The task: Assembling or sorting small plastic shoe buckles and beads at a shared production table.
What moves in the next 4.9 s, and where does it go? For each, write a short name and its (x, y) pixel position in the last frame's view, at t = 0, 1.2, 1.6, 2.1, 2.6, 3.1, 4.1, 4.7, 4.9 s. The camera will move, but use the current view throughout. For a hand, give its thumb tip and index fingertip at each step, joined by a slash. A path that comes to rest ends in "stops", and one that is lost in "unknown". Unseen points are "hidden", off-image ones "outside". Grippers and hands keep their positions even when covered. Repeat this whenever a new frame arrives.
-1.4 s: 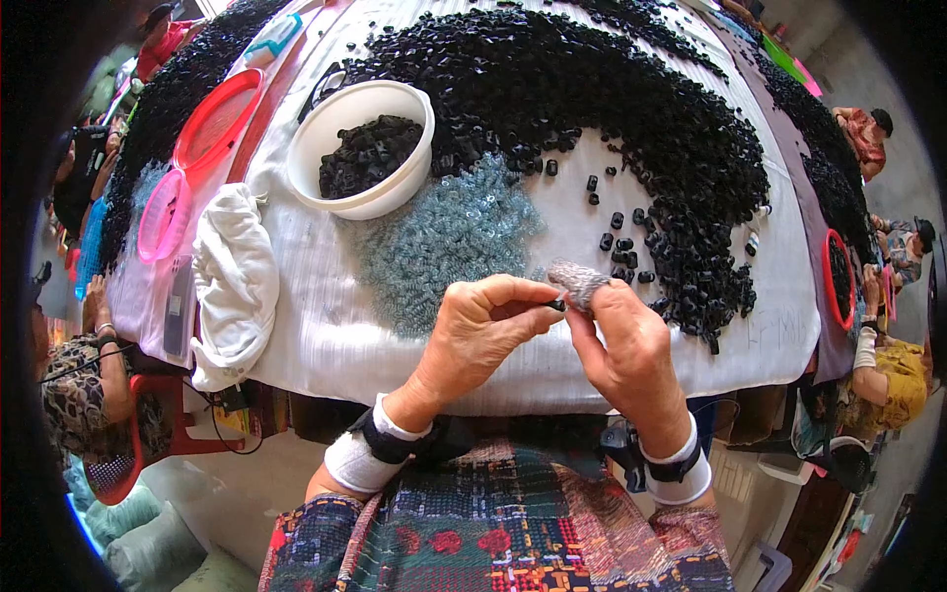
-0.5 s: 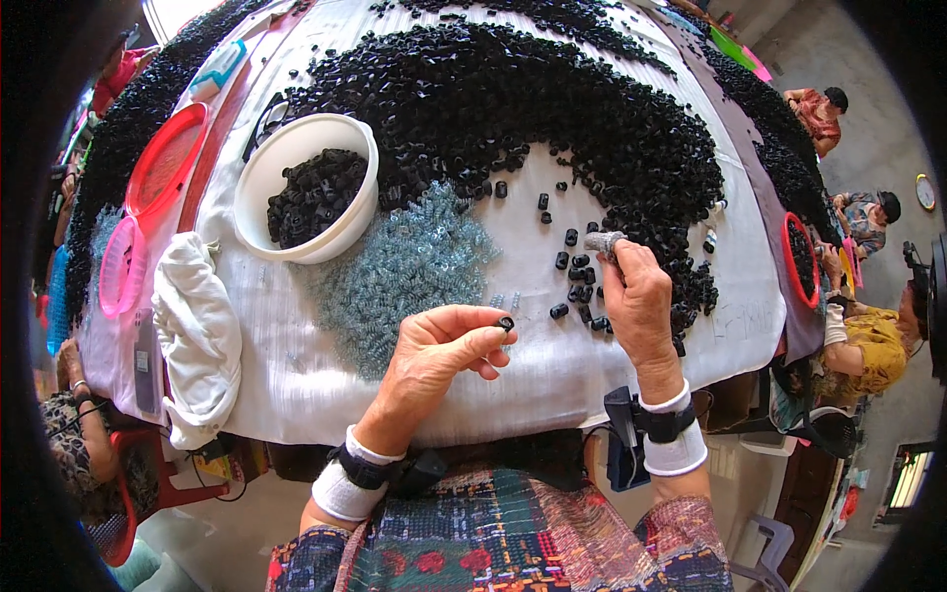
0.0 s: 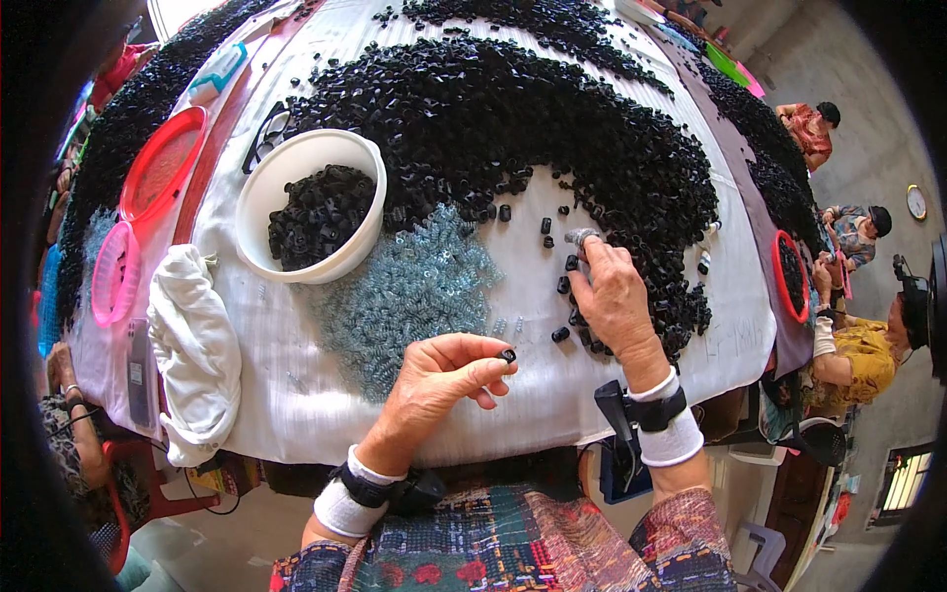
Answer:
black plastic buckle shell: (507, 355) (508, 361) (510, 354) (518, 344) (513, 348) (515, 345) (520, 349) (486, 328) (473, 319)
right hand: (577, 278)/(582, 243) (556, 268)/(544, 245) (555, 286)/(544, 261) (544, 337)/(546, 309) (533, 355)/(541, 345) (528, 359)/(531, 340) (505, 368)/(530, 357) (493, 373)/(506, 345) (496, 371)/(508, 347)

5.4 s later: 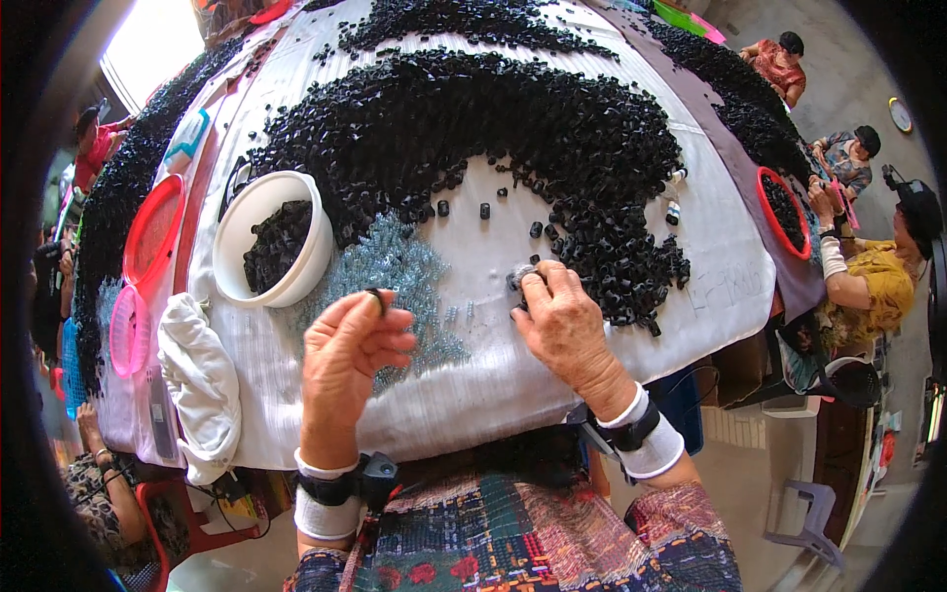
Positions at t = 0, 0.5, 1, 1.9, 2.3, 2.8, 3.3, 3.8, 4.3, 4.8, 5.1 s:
black plastic buckle shell: (376, 297) (281, 241) (281, 239) hidden hidden hidden hidden hidden hidden hidden hidden
left hand: (361, 301)/(386, 297) (268, 255)/(289, 240) (271, 257)/(290, 241) (273, 259)/(285, 250) (297, 279)/(310, 270) (319, 303)/(333, 295) (325, 314)/(337, 305) (338, 309)/(348, 301) (347, 309)/(358, 300) (349, 312)/(361, 305) (350, 320)/(363, 314)
right hand: (514, 313)/(523, 279) (567, 229)/(564, 201) (555, 257)/(549, 237) (519, 194)/(517, 164) (472, 196)/(472, 190) (482, 244)/(473, 221) (520, 326)/(506, 308) (504, 292)/(488, 265) (505, 354)/(496, 342) (516, 310)/(510, 290) (548, 300)/(544, 280)

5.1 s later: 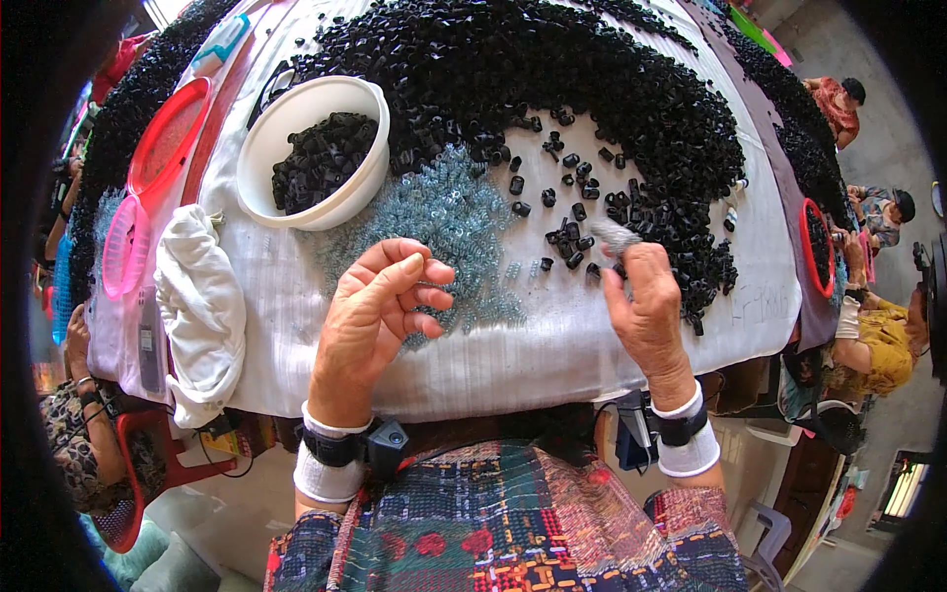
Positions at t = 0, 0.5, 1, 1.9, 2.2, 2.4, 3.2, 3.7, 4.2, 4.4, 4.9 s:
black plastic buckle shell: hidden hidden (500, 292) (476, 280) (471, 280) (470, 286) (482, 292) (499, 289) (489, 290) (485, 290) (493, 304)
left hand: (406, 257)/(421, 252) (479, 277)/(491, 274) (492, 275)/(497, 270) (472, 285)/(476, 270) (468, 289)/(470, 272) (470, 296)/(471, 276) (480, 304)/(480, 284) (498, 305)/(498, 293) unknown
right hand: (611, 275)/(615, 254) (601, 287)/(606, 261) (548, 295)/(552, 268) (543, 274)/(539, 251) (543, 273)/(542, 246) (556, 281)/(557, 251) (559, 279)/(553, 260) (566, 279)/(562, 256) (550, 324)/(547, 304) (546, 325)/(548, 303) (539, 318)/(534, 295)

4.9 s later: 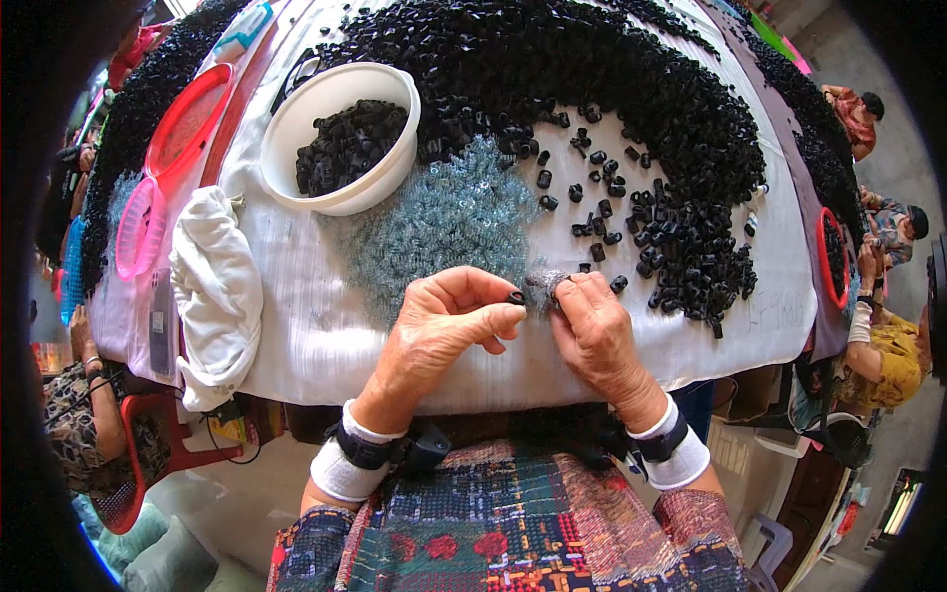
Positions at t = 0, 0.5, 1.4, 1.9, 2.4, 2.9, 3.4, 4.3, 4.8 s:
black plastic buckle shell: (516, 297) (536, 313) (547, 311) (535, 290) (533, 291) (536, 289) stops
left hand: (514, 307)/(510, 293) (536, 327)/(532, 310) (543, 323)/(541, 302) (535, 306)/(534, 289) (530, 304)/(529, 289) (533, 302)/(534, 290) (549, 305)/(544, 291) (538, 305)/(539, 294) (538, 294)/(538, 294)
right hand: (559, 315)/(555, 292) (578, 319)/(584, 292) (567, 320)/(561, 288) (621, 268)/(617, 241) (595, 274)/(597, 252) (593, 276)/(588, 260) (570, 290)/(587, 250) (563, 299)/(570, 288) (535, 318)/(556, 282)

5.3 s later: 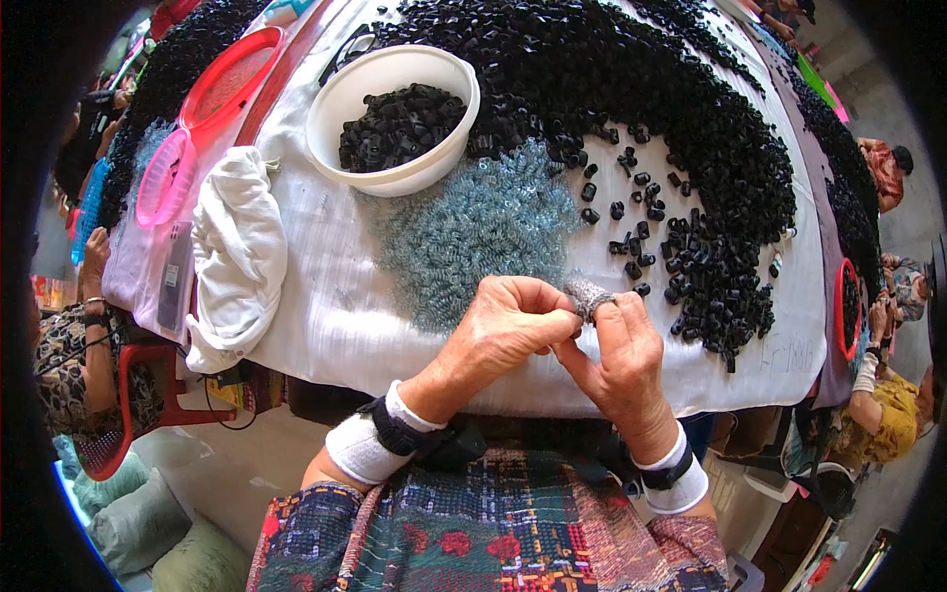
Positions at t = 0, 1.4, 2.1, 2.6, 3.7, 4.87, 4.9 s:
black plastic buckle shell: hidden hidden (624, 299) (562, 297) (538, 294) (561, 310) (565, 310)
left hand: (574, 321)/(572, 326) (502, 220)/(524, 230) (551, 261)/(559, 256) (556, 282)/(564, 277) (532, 302)/(538, 289) (560, 323)/(561, 302) (561, 326)/(562, 303)
right hand: (564, 335)/(590, 318) (677, 295)/(683, 268) (624, 314)/(644, 281) (637, 277)/(645, 246) (628, 290)/(631, 266) (599, 318)/(607, 291) (596, 323)/(603, 292)

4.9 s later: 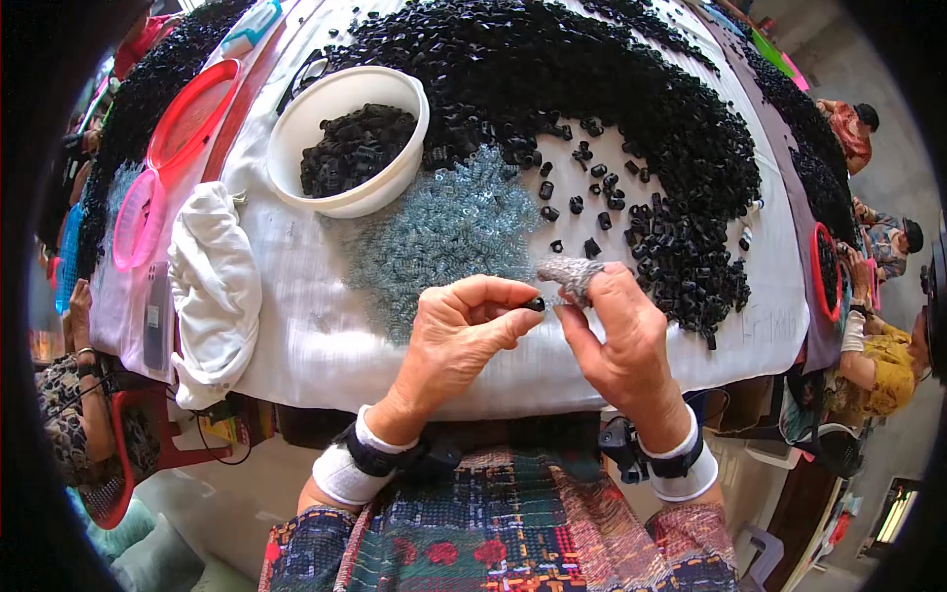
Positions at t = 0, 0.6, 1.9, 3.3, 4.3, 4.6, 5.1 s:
black plastic buckle insert: hidden hidden hidden hidden (567, 232) (565, 240) (560, 286)
left hand: (534, 319)/(533, 297) (544, 315)/(544, 290) (531, 313)/(537, 297) (539, 315)/(542, 299) (512, 310)/(517, 291) (517, 306)/(523, 288) (546, 308)/(545, 292)
right hand: (568, 313)/(570, 281) (568, 308)/(568, 280) (596, 271)/(597, 242) (755, 271)/(758, 269) (566, 239)/(564, 217) (571, 243)/(565, 220) (567, 289)/(576, 257)

